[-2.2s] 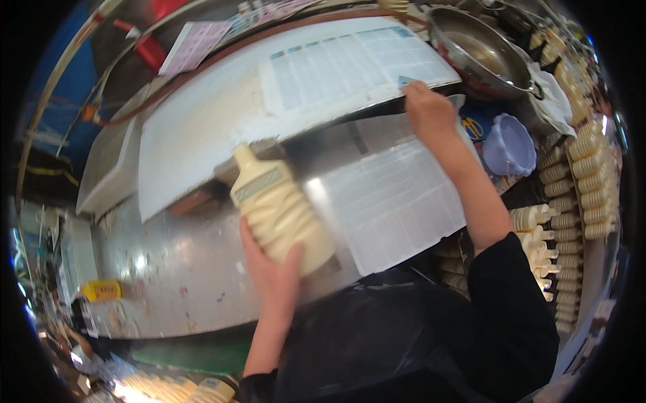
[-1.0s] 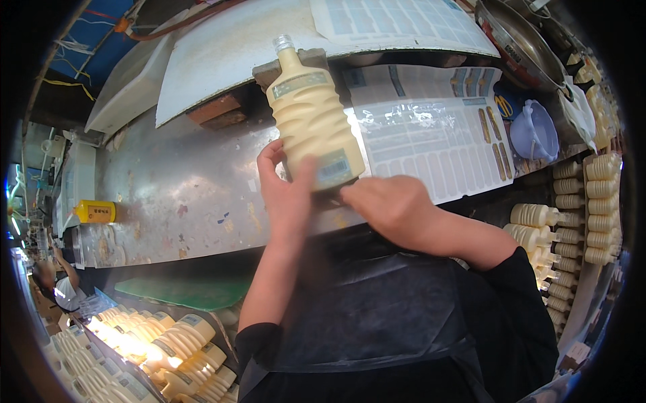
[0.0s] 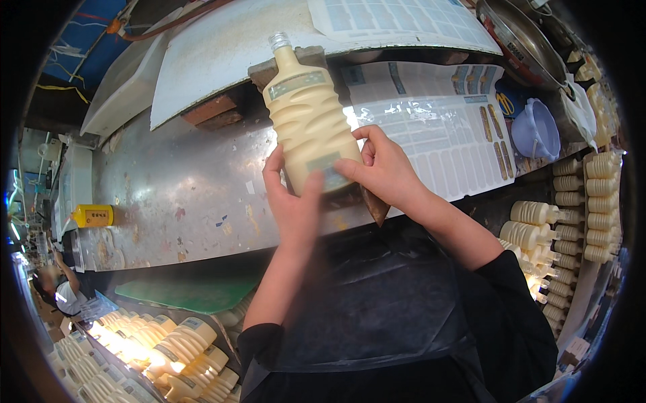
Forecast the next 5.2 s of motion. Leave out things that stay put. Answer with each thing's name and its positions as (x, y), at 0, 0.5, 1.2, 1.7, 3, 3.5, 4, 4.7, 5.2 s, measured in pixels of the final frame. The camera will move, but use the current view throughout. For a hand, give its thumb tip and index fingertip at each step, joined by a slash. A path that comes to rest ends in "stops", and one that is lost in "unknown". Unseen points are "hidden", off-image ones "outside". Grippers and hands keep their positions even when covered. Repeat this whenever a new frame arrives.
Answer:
cream ribbed bottle: (309, 122) (310, 124) (310, 124) (311, 123) (310, 123) (311, 120) (310, 123) (302, 128) (296, 128)
flat brown scraper: (376, 205) (382, 205) (379, 207) (379, 206) (339, 145) (312, 179) (331, 175) (345, 164) (372, 189)
left hand: (317, 172)/(281, 147) (311, 175)/(280, 146) (319, 175)/(281, 146) (322, 176)/(281, 147) (310, 160)/(276, 143) (282, 158)/(282, 145) (308, 180)/(278, 152) (320, 188)/(298, 157) (311, 187)/(278, 161)
right hand: (338, 166)/(356, 139) (343, 166)/(354, 138) (340, 169)/(356, 138) (344, 164)/(356, 139) (354, 152)/(349, 126) (326, 212)/(321, 203) (346, 176)/(338, 155) (361, 167)/(354, 151) (348, 206)/(344, 199)

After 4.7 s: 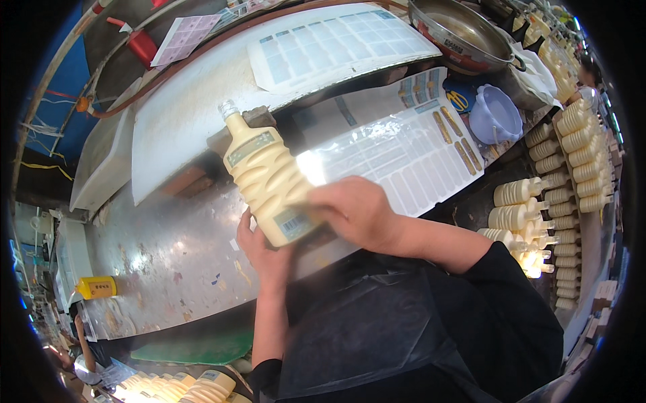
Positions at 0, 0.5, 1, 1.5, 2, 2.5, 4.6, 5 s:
flat brown scraper: (308, 211) (340, 226) (366, 238) (412, 150) (422, 150) (422, 203) (385, 229) (341, 200)
gold strip label: (464, 158) (464, 158) (464, 158) (464, 158) (464, 158) (464, 158) (319, 185) (265, 167)
left hand: (297, 233)/(271, 209) (288, 235)/(252, 217) (298, 228)/(273, 204) (290, 235)/(284, 208) (300, 233)/(289, 206) (294, 231)/(282, 205) (317, 202)/(310, 201) (250, 180)/(252, 180)
right hand: (323, 209)/(313, 197) (319, 247)/(312, 244) (340, 194)/(331, 173) (412, 122)/(410, 107) (420, 122)/(411, 111) (418, 168)/(411, 159) (342, 197)/(323, 176) (294, 158)/(294, 170)

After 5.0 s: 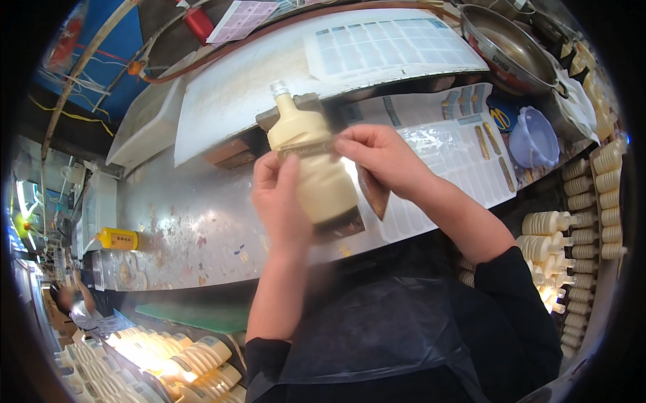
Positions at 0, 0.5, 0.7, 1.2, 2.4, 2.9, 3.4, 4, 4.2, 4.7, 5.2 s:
flat brown scraper: (373, 191) (348, 170) (347, 170) (344, 174) (348, 170) stops
gold strip label: (307, 149) (297, 137) stops
left hand: (291, 158)/(293, 158) (277, 150)/(274, 151) (264, 145)/(260, 140) (286, 134)/(277, 130) stops
right hand: (336, 143)/(334, 155) (318, 128)/(326, 133) (317, 128)/(325, 133) (315, 130)/(322, 132) (313, 130)/(317, 124) (317, 121)/(314, 121) (314, 124)/(315, 123) (315, 125)/(315, 122) (315, 124)/(315, 122) (314, 131)/(317, 124) (314, 130)/(317, 124)

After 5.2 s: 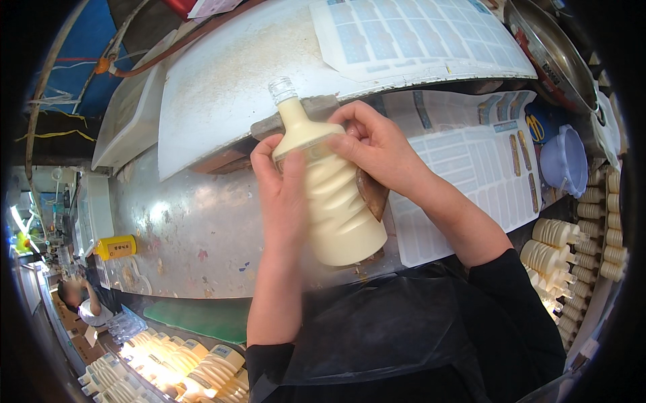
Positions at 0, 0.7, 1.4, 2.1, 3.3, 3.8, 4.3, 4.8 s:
flat brown scraper: (373, 195) (376, 196) (377, 196) (363, 118) (354, 157) (388, 180) (377, 197) (387, 188)
gold strip label: (310, 152) (315, 151) (315, 150) (315, 150) (320, 146) (317, 149) (312, 154) (324, 150)
right hand: (331, 142)/(333, 129) (331, 139)/(331, 127) (333, 139)/(333, 127) (366, 109)/(354, 90) (370, 143)/(357, 134) (351, 137)/(334, 125) (346, 145)/(339, 129) (338, 144)/(344, 124)

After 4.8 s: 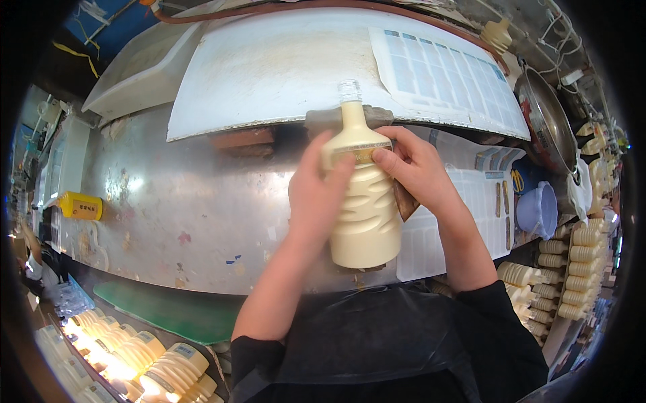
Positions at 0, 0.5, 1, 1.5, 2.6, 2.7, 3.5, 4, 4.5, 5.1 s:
flat brown scraper: (406, 201) (405, 203) (404, 203) (405, 202) (387, 158) (369, 174) (365, 158) (362, 146) (391, 125) (348, 109)
left hand: (349, 155)/(329, 136) (318, 144)/(334, 136) (330, 147)/(336, 136) (311, 141)/(327, 135) (324, 149)/(330, 136) (319, 149)/(329, 136) (293, 151)/(332, 134) (292, 150)/(334, 134) (335, 155)/(336, 139) (316, 148)/(339, 132)
right hand: (375, 153)/(377, 139) (374, 154)/(375, 141) (372, 153)/(375, 138) (376, 153)/(377, 140) (395, 164)/(395, 155) (389, 178)/(387, 167) (353, 215)/(334, 198) (371, 160)/(369, 135) (401, 118)/(398, 96) (362, 120)/(357, 90)

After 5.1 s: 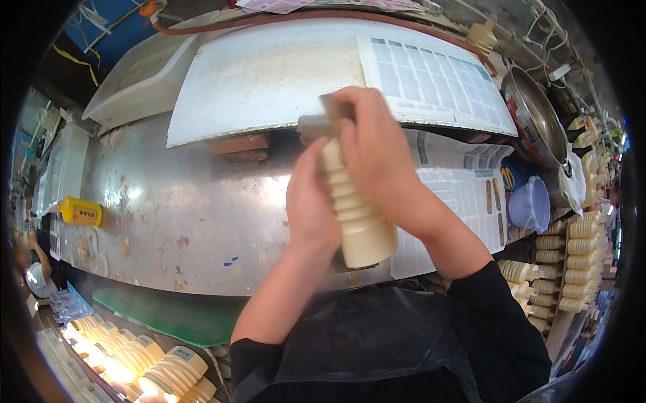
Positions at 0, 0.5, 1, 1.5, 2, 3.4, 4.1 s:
cream ribbed bottle: (357, 198) (350, 194) (353, 197) (352, 197) (345, 195) (349, 190) (348, 188)
flat brown scraper: (335, 113) (378, 126) (334, 112) (333, 109) (375, 121) (367, 119) hidden
left hand: (307, 151)/(329, 136) (320, 155)/(323, 146) (311, 156)/(326, 143) (310, 149)/(323, 144) (308, 158)/(311, 146) (359, 213)/(318, 157) (369, 191)/(329, 153)
right hand: (349, 123)/(343, 96) (385, 125)/(386, 103) (345, 123)/(342, 99) (349, 122)/(342, 96) (383, 121)/(385, 101) (378, 121)/(377, 101) (338, 182)/(333, 174)

